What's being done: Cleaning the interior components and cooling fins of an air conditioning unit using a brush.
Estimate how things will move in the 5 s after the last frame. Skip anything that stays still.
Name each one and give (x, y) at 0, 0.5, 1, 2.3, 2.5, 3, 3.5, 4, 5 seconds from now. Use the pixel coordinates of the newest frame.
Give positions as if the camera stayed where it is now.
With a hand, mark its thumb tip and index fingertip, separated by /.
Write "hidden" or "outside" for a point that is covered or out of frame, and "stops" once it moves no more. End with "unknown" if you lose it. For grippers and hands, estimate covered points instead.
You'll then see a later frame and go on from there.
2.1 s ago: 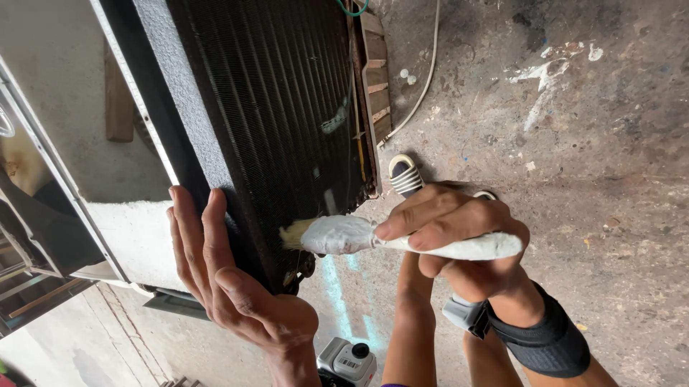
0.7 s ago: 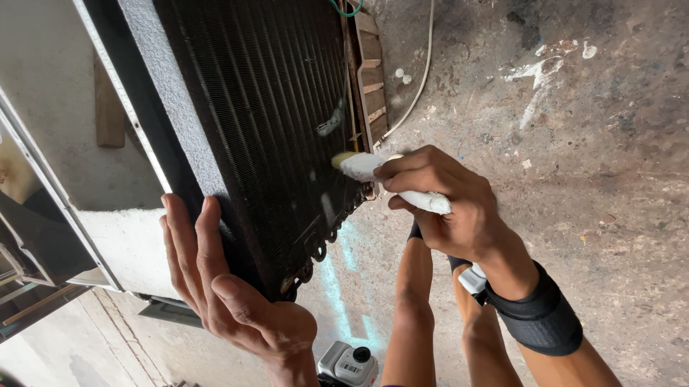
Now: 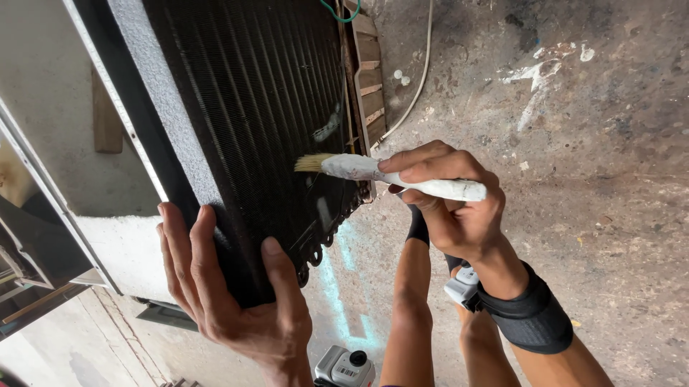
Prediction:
white-handled paintbrush: (383, 174) (372, 191) (377, 183) (367, 168) (368, 182) (364, 161) (357, 157) (352, 178) (373, 153)
right hand: (407, 188)/(414, 174) (394, 205)/(402, 193) (393, 197)/(397, 190) (388, 178)/(372, 170) (385, 191)/(382, 178) (392, 167)/(396, 153) (366, 164)/(360, 157) (387, 190)/(394, 169) (370, 167)/(381, 152)

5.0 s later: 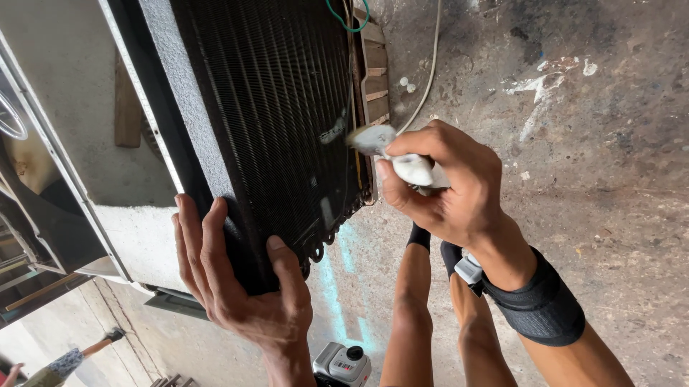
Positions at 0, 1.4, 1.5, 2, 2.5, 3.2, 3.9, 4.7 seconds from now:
white-handled paintbrush: (388, 147) (405, 149) (400, 146) (401, 152) (414, 164) (414, 187) (405, 216) (410, 217)
left hand: (274, 244)/(218, 206) (268, 239)/(214, 205) (268, 239)/(214, 206) (266, 239)/(214, 207) (265, 240)/(211, 206) (263, 242)/(210, 208) (262, 245)/(212, 213) (254, 261)/(206, 219)
right hand: (384, 161)/(395, 147) (418, 154)/(422, 149) (411, 158)/(413, 151) (432, 157)/(424, 152) (430, 169)/(430, 164) (436, 189)/(428, 185) (442, 217)/(431, 215) (435, 224)/(428, 216)

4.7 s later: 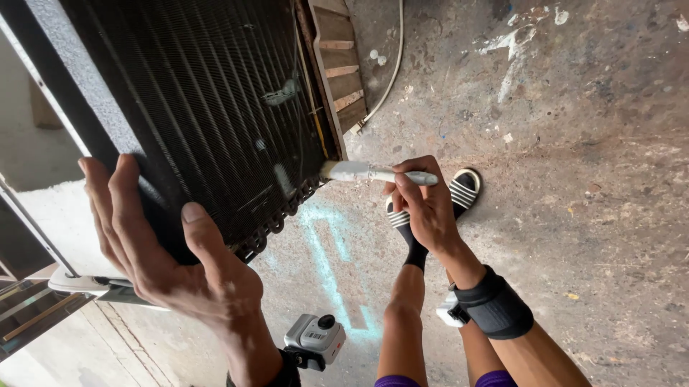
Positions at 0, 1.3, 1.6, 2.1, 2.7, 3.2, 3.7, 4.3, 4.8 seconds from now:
white-handled paintbrush: (378, 173) (378, 181) (364, 209) (329, 263) (320, 309) (351, 227) (319, 301) (309, 324) (291, 351)
left hand: (182, 202)/(125, 163) (102, 326)/(125, 201) (118, 312)/(121, 202) (50, 369)/(112, 214) (43, 356)/(104, 213) (41, 363)/(100, 221) (48, 356)/(108, 219) outside/(82, 256) outside/(99, 320)
right hand: (404, 176)/(396, 170) (399, 195)/(398, 185) (391, 215)/(386, 207) (389, 284)/(380, 267) (381, 337)/(371, 308) (377, 243)/(376, 234) (353, 341)/(367, 330) (316, 345)/(320, 348) (299, 361)/outside

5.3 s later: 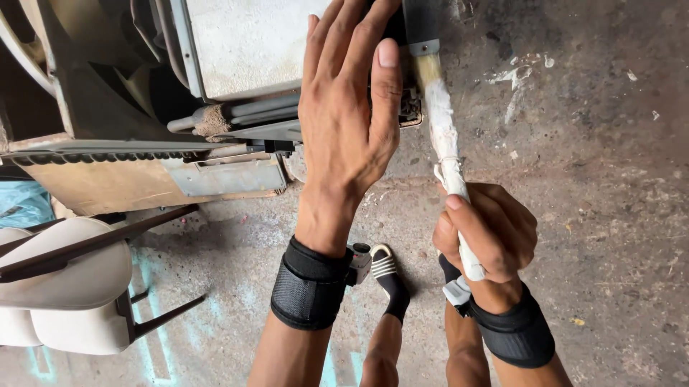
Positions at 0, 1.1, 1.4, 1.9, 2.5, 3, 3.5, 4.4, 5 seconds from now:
white-handled paintbrush: (448, 163) (453, 174) (438, 160) (471, 136) (457, 138) (474, 98) (484, 73) stops
left hand: (387, 47)/(387, 2) (393, 49)/(400, 14) (392, 38)/(394, 7) (386, 39)/(382, 15) (376, 11)/(369, 12) (351, 40)/(343, 35) (381, 28)/(349, 16) (379, 58)/(359, 58) (376, 57)/(358, 56)
right hand: (441, 203)/(457, 192) (450, 213)/(466, 204) (433, 186)/(443, 174) (465, 180)/(480, 163) (463, 146)/(462, 140) (483, 112)/(489, 100) (517, 96)/(525, 71) (484, 98)/(501, 71) (490, 88)/(494, 75)

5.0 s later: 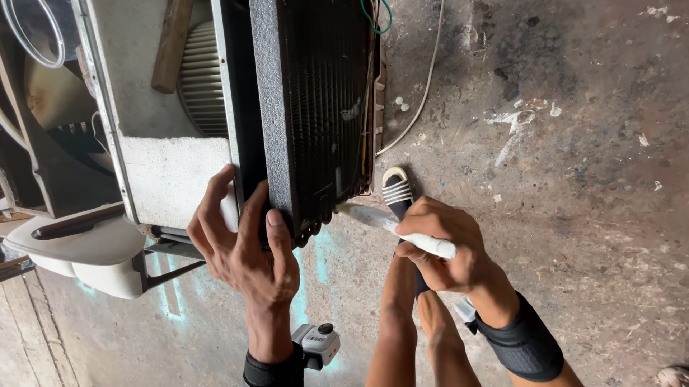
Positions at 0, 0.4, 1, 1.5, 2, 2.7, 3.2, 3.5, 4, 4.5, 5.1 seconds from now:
white-handled paintbrush: (393, 226) (390, 200) (385, 153) (393, 152) (421, 74) (430, 111) (413, 92) (415, 86) (420, 116) (419, 74) (429, 81)
left hand: (273, 212)/(266, 186) (272, 211)/(265, 185) (262, 237)/(252, 212) (287, 179)/(267, 137) (288, 168)/(270, 122) (297, 164)/(279, 116) (285, 135)/(264, 79) (277, 141)/(257, 86) (291, 143)/(276, 101) (291, 136)/(278, 95) (296, 135)/(282, 95)
right hand: (399, 247)/(405, 234) (424, 244)/(417, 217) (403, 171)/(399, 153) (426, 165)/(422, 150) (495, 96)/(481, 75) (450, 125)/(454, 101) (434, 108)/(433, 92) (432, 111)/(427, 96) (433, 128)/(428, 119) (468, 89)/(457, 78) (427, 101)/(430, 94)

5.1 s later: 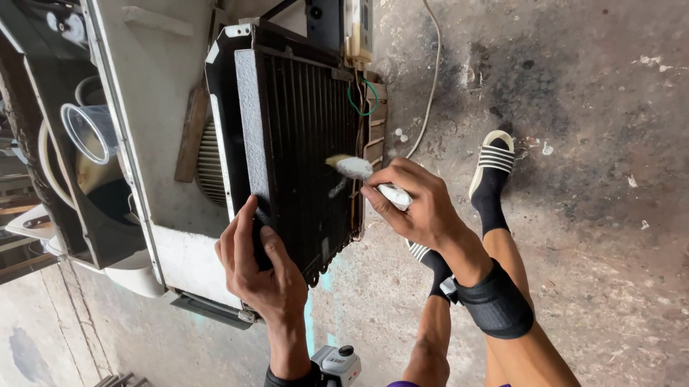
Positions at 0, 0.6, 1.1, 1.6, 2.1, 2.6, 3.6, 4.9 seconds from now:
white-handled paintbrush: (370, 176) (359, 160) (377, 137) (359, 142) (373, 130) (354, 126) (363, 92) (337, 82)
left hand: (262, 229)/(251, 201) (260, 229)/(248, 203) (260, 227)/(248, 200) (260, 228)/(247, 202) (258, 229)/(245, 203) (257, 226)/(244, 201) (249, 226)/(235, 201) (245, 229)/(227, 204)
right hand: (368, 191)/(371, 186) (394, 161)/(385, 154) (392, 134)/(388, 136) (410, 136)/(393, 135) (383, 130)/(382, 127) (396, 128)/(386, 121) (392, 83)/(384, 84) (392, 74)/(372, 73)

